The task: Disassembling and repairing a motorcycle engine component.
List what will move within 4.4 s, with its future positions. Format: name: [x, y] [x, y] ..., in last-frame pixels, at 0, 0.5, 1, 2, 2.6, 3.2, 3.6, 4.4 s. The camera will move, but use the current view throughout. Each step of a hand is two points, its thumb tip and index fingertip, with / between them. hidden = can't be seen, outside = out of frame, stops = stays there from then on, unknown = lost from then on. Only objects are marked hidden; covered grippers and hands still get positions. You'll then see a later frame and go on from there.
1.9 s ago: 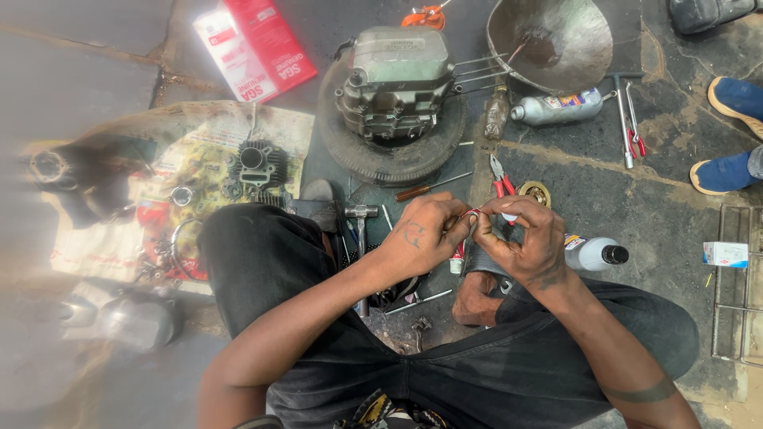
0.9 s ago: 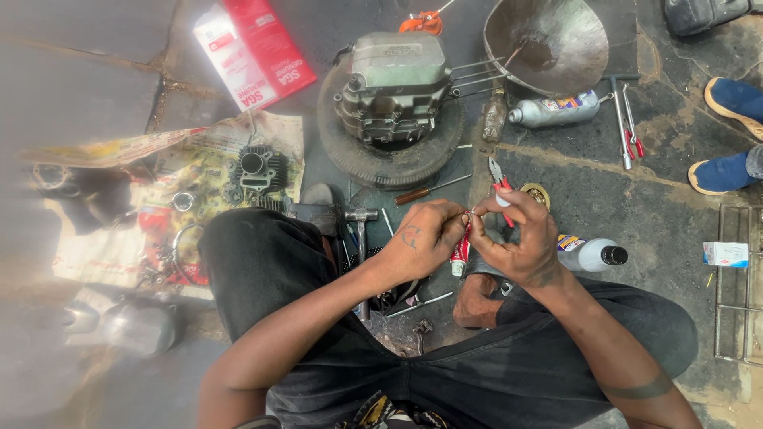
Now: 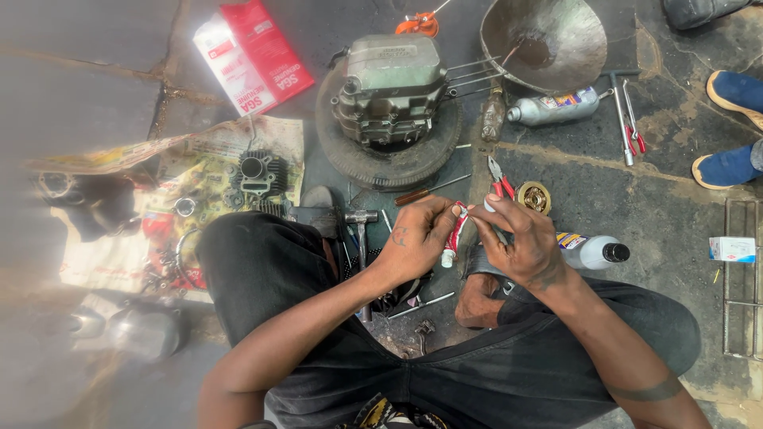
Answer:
red and white sealant tube: [454, 236] [459, 235] [457, 240] [473, 214] [478, 195] stops
black patterned rag: [403, 293] [403, 293] [403, 293] [403, 293] [403, 265] [460, 244] [428, 288] [428, 290]
small sealing ring: [467, 210] [464, 206] [466, 215] [511, 185] [509, 191] hidden hidden [484, 180]
left hand: [458, 210]/[459, 215] [463, 210]/[464, 217] [459, 219]/[460, 220] [476, 196]/[474, 198] [406, 268]/[396, 265] [446, 195]/[443, 205] [419, 255]/[402, 239] [473, 187]/[479, 166]
right hand: [474, 220]/[498, 191] [480, 221]/[510, 171] [478, 226]/[503, 173] [521, 208]/[571, 126] [521, 208]/[560, 141] [465, 242]/[470, 186] [477, 250]/[496, 179] [501, 216]/[511, 176]

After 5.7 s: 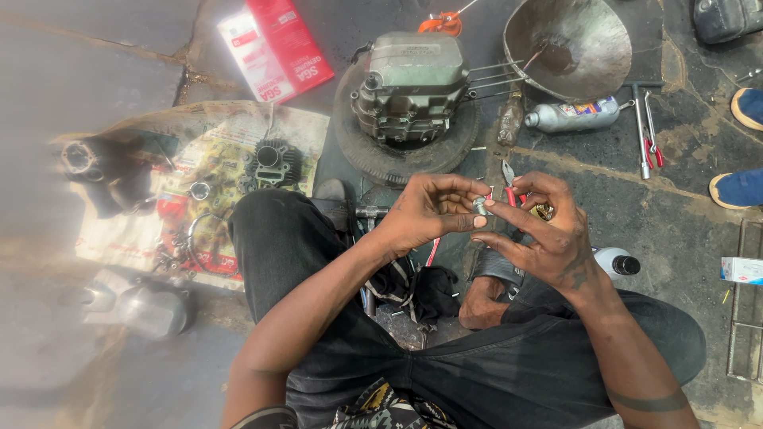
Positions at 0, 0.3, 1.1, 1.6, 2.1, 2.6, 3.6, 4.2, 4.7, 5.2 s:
right hand: [478, 245]/[489, 207] [478, 247]/[488, 209] [477, 247]/[484, 210] [477, 247]/[485, 210] [483, 229]/[485, 205] [490, 224]/[488, 205] [474, 270]/[490, 207] [471, 267]/[490, 201] [470, 269]/[487, 200] [481, 252]/[488, 211]

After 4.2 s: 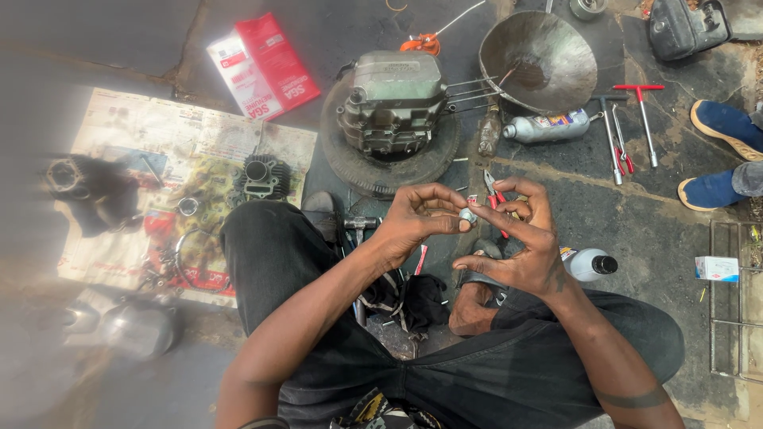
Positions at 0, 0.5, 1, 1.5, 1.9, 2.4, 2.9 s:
small sealing ring: [469, 212] [469, 207] [468, 214] [469, 228] [469, 226] [466, 225] [464, 214]
left hand: [463, 229]/[463, 207] [462, 224]/[462, 202] [457, 226]/[464, 198] [461, 243]/[467, 199] [462, 254]/[476, 219] [462, 243]/[471, 212] [459, 228]/[463, 209]
right hand: [459, 272]/[473, 206] [458, 273]/[471, 206] [467, 257]/[472, 216] [484, 256]/[505, 200] [466, 291]/[467, 227] [467, 286]/[468, 225] [466, 278]/[467, 221]

